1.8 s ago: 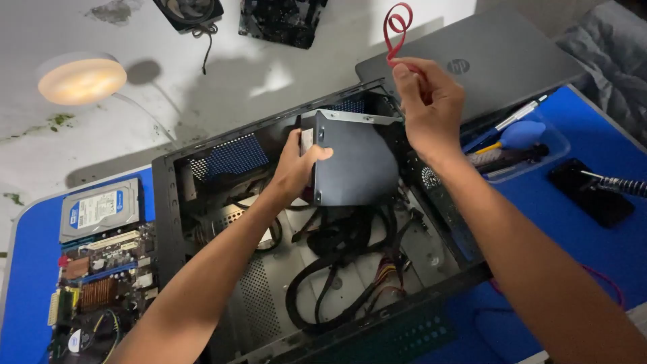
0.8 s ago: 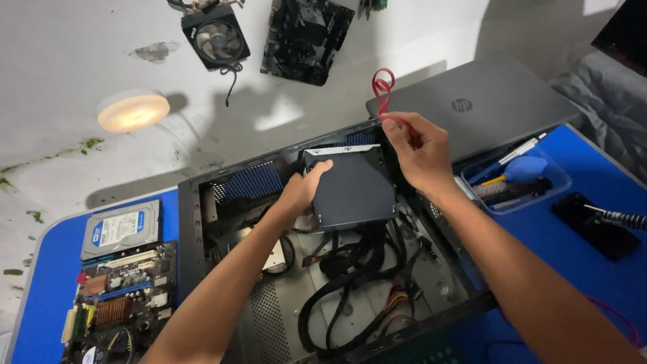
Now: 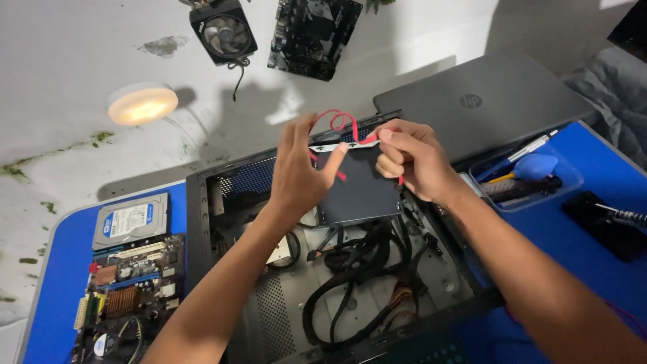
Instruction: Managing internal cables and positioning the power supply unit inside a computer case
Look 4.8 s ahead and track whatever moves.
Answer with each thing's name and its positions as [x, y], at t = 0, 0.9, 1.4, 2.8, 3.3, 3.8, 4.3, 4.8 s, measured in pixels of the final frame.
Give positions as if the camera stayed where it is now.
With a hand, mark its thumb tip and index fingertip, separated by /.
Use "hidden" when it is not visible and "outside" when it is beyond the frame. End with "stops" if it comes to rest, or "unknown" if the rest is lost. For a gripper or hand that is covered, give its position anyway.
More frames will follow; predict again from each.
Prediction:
red SATA cable: [349, 125] [345, 124] [345, 131] [361, 141] [360, 148] [360, 138] [319, 142] [186, 206]
left hand: [345, 147]/[316, 115] [303, 139]/[315, 155] [363, 188]/[345, 135] [341, 154]/[348, 153] [343, 164]/[351, 156] [329, 163]/[337, 147] [284, 172]/[286, 161] [165, 244]/[158, 233]
right hand: [384, 133]/[374, 137] [380, 117]/[367, 136] [346, 165]/[336, 157] [384, 117]/[382, 115] [389, 118]/[386, 119] [388, 122]/[390, 120] [345, 140]/[347, 129] [213, 199]/[229, 174]

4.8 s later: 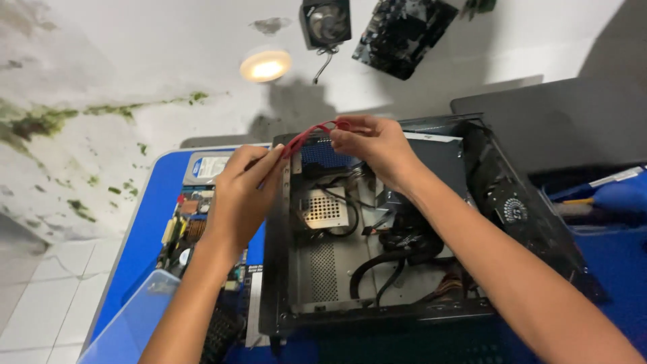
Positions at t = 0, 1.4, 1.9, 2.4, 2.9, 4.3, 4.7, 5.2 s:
red SATA cable: [306, 134] [262, 190] [270, 199] [272, 204] [276, 211] stops
black power supply unit: [435, 167] [435, 167] [435, 167] [435, 167] [422, 173] [441, 158] [451, 147] [466, 114]
black sleeved power cable bundle: [404, 253] [404, 253] [404, 253] [404, 253] [404, 253] [432, 238] [428, 233] [432, 226]
left hand: [285, 159]/[285, 148] [265, 208]/[262, 207] [273, 213]/[265, 219] [286, 159]/[285, 150] [404, 145]/[386, 122] [435, 137]/[394, 145] [436, 123]/[396, 129] [407, 118]/[402, 106]
right hand: [328, 135]/[339, 121] [265, 166]/[262, 154] [266, 165]/[265, 155] [285, 156]/[285, 146] [403, 138]/[413, 125] [448, 123]/[478, 139] [450, 106]/[476, 130] [513, 77]/[483, 95]

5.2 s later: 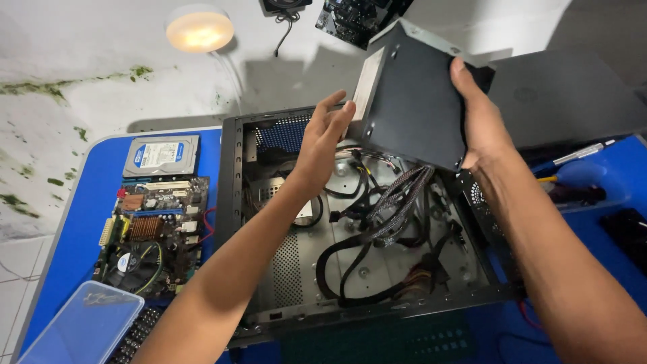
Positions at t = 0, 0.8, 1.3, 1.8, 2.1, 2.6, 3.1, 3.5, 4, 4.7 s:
black power supply unit: [417, 98] [458, 71] [452, 71] [428, 91] [406, 104] [386, 123] [379, 115] [371, 107] [363, 100] [360, 107]
black sleeved power cable bundle: [382, 227] [388, 198] [378, 186] [378, 208] [371, 220] [376, 224] [374, 222] [376, 219] [375, 213] [361, 221]
left hand: [348, 109]/[347, 93] [387, 218]/[357, 217] [377, 200]/[350, 198] [368, 145]/[363, 133] [367, 122]/[350, 112] [374, 121]/[345, 116] [370, 120]/[338, 109] [361, 110]/[330, 105] [356, 101]/[328, 103] [361, 109]/[322, 112]
right hand: [457, 57]/[430, 78] [521, 25]/[504, 55] [521, 26]/[498, 55] [476, 53]/[468, 87] [437, 61]/[440, 88] [393, 77]/[416, 82] [397, 82]/[422, 87] [407, 84]/[424, 92] [388, 99]/[397, 121] [378, 253]/[377, 253]

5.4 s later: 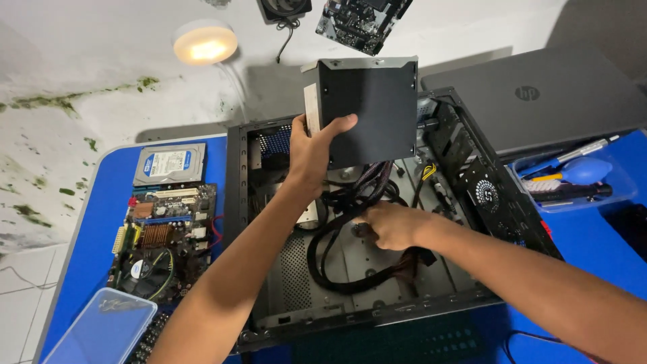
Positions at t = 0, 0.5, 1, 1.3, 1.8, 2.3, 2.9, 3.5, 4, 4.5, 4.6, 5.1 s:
black sleeved power cable bundle: [351, 214] [344, 212] [343, 211] [341, 212] [337, 213] [342, 210] [353, 220] stops
black and silver screwdriver: [442, 194] [442, 194] [442, 194] [442, 194] [442, 194] [442, 194] [444, 210] [446, 222] [453, 229] hidden hidden hidden
right hand: [375, 235]/[364, 220] [362, 225]/[366, 232] [353, 235]/[361, 233] [354, 230]/[362, 236] [369, 232]/[364, 235] [356, 232]/[360, 235] [425, 198]/[433, 204] [434, 199]/[436, 194] [433, 190]/[433, 192] [440, 186]/[436, 191] [437, 187]/[433, 191] [422, 223]/[430, 219]

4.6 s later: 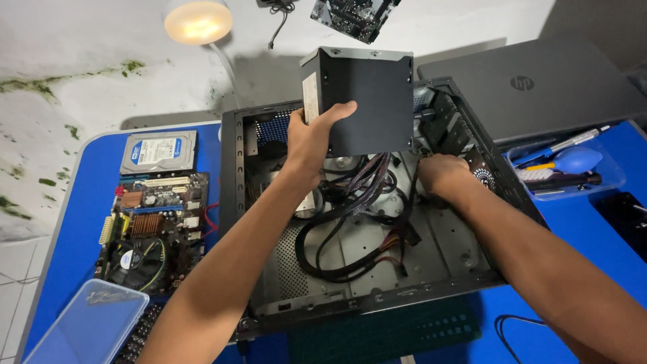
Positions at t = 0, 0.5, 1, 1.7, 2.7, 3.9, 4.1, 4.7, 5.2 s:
black power supply unit: [361, 102] [362, 103] [363, 103] [363, 101] [363, 105] [378, 144] [376, 146] [374, 144] [371, 143]
black sleeved power cable bundle: [353, 207] [353, 207] [347, 205] [347, 203] [354, 208] [358, 218] stops
left hand: [357, 102]/[312, 108] [355, 103]/[309, 110] [356, 102]/[312, 108] [357, 100]/[312, 109] [352, 105]/[313, 113] [388, 163]/[348, 141] [386, 166]/[346, 144] [374, 159]/[345, 150] [372, 156]/[342, 152]
right hand: [433, 176]/[429, 181] [418, 212]/[426, 208] [372, 227]/[380, 225] [371, 219]/[378, 217] [378, 181]/[385, 142] [402, 76]/[409, 100] [384, 78]/[399, 107] [382, 114]/[414, 128] [371, 122]/[399, 130]

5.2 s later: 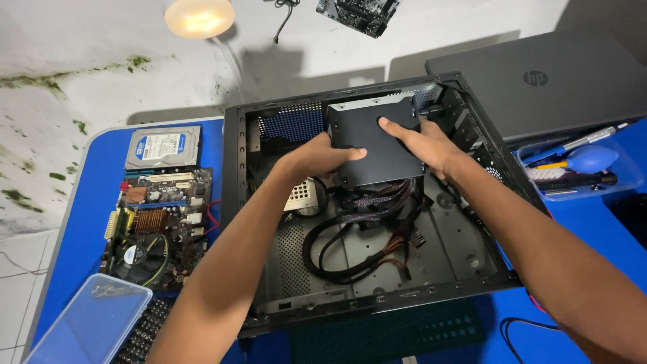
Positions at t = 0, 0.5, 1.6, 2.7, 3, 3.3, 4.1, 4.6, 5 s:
black and silver screwdriver: hidden hidden hidden [448, 209] [449, 206] [447, 188] [476, 55] [462, 57] [480, 52]
left hand: [375, 153]/[345, 148] [368, 153]/[327, 129] [369, 154]/[323, 114] [366, 156]/[322, 111] [367, 154]/[323, 108] [368, 157]/[324, 108] [361, 157]/[327, 101] [354, 170]/[327, 94] [363, 139]/[329, 99]
right hand: [374, 118]/[404, 126] [404, 181]/[435, 166] [442, 194]/[447, 183] [438, 182]/[446, 178] [450, 178]/[457, 188] [429, 156]/[444, 159] [467, 47]/[477, 58] [451, 53]/[464, 61] [468, 46]/[470, 63]

